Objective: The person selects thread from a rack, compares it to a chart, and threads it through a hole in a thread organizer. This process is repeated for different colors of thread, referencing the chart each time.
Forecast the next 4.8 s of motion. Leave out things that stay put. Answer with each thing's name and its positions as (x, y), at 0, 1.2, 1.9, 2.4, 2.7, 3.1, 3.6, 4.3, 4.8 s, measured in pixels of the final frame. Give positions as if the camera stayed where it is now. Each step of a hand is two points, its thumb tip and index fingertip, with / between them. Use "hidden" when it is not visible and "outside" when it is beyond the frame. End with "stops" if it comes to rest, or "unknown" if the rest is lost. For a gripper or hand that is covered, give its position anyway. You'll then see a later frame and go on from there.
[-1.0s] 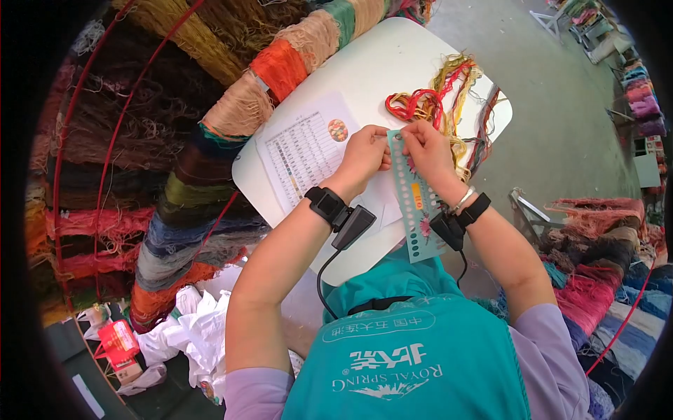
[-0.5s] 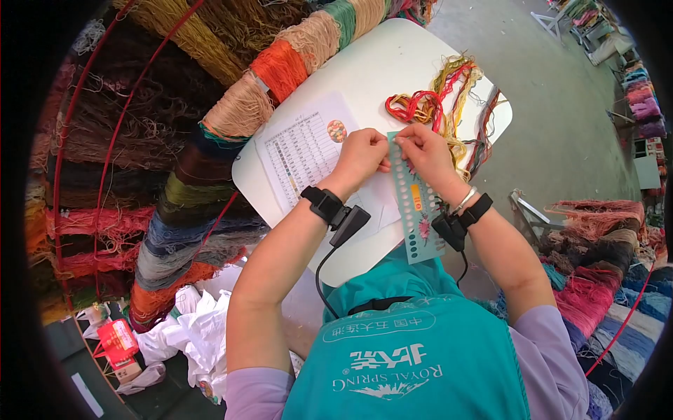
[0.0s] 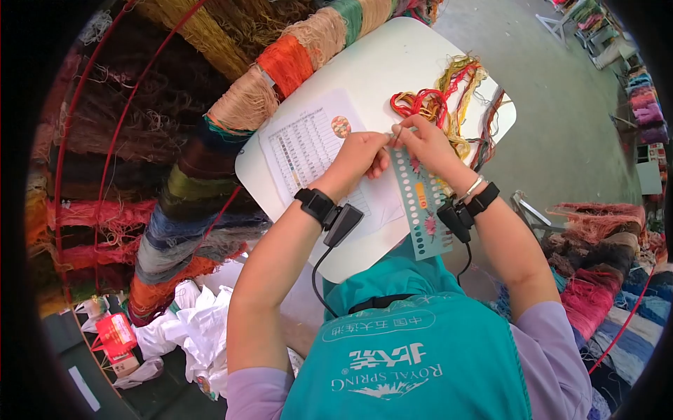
teal thread organizer card: (421, 196) (422, 196) (402, 177) stops
light brown thread strand: (396, 136) (279, 143) stops
left hand: (391, 143)/(396, 152) (301, 193)/(304, 181) (303, 235)/(281, 213) (300, 242)/(292, 228) (301, 245)/(296, 231) (301, 245)/(298, 231) (304, 247)/(302, 232) (302, 249)/(301, 233) (290, 249)/(288, 231)
right hand: (393, 133)/(401, 132) (405, 142)/(398, 133) (386, 170)/(373, 147) (379, 172)/(369, 147) stops

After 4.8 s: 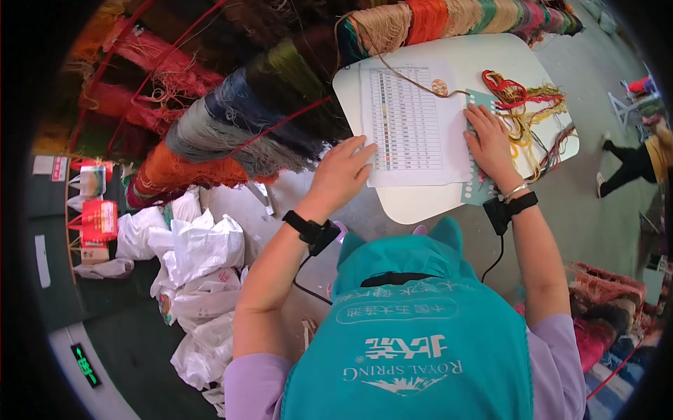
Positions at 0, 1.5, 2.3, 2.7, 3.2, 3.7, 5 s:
left hand: (364, 166)/(372, 147) (121, 37)/(115, 22) (128, 35)/(119, 18) (129, 35)/(119, 18) (129, 35)/(120, 17) (129, 36)/(119, 18) (127, 23)/(125, 8)
right hand: (469, 134)/(468, 111) (146, 27)/(147, 24) (152, 25)/(155, 24) (144, 27)/(148, 23) (152, 24)/(157, 19) (148, 25)/(148, 24) (469, 307)/(466, 310)

